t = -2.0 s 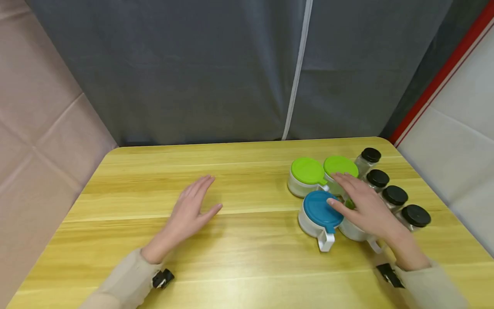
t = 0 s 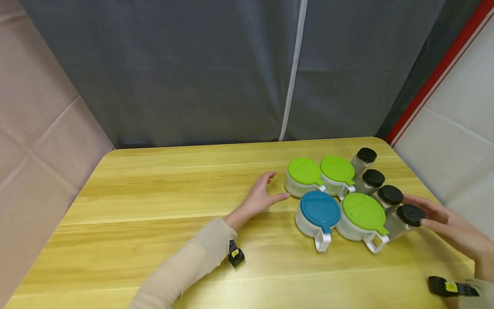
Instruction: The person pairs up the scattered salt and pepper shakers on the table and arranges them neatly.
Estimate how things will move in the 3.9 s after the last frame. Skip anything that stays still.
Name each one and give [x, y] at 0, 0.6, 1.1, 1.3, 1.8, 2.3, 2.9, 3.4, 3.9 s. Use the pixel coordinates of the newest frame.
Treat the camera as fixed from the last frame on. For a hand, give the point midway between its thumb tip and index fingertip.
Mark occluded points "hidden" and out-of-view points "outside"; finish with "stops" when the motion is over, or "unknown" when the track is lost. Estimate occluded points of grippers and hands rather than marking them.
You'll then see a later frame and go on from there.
white seasoning pot with green lid: [303, 177] [303, 177] [304, 176] [304, 176] [304, 175] [303, 177] [288, 176] [273, 171] [258, 177]
glass shaker with black cap: [403, 221] [403, 221] [404, 220] [404, 220] [404, 220] [404, 222] [417, 217] [432, 196] [419, 184]
left hand: [282, 183] [294, 176] [300, 173] [302, 172] [303, 172] [303, 173] [286, 170] [271, 164] [255, 172]
right hand: [414, 209] [412, 215] [412, 216] [412, 215] [411, 216] [412, 217] [431, 207] [453, 186] [435, 169]

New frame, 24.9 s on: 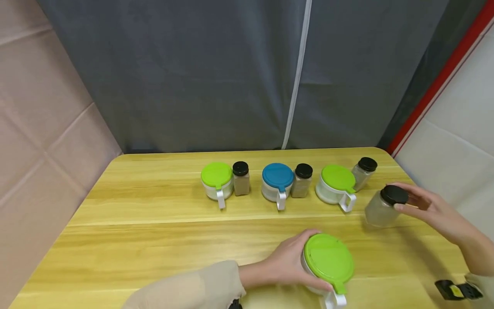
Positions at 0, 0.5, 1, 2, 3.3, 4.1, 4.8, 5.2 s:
white seasoning pot with green lid: [327, 263] [295, 263] [261, 251] [206, 229] [210, 226] stops
glass shaker with black cap: [385, 206] [378, 213] [356, 220] [315, 226] [252, 230] [240, 225] stops
left hand: [328, 260] [296, 260] [262, 250] [204, 227] [207, 224] stops
right hand: [396, 196] [388, 203] [366, 212] [321, 218] [250, 224] [237, 220] stops

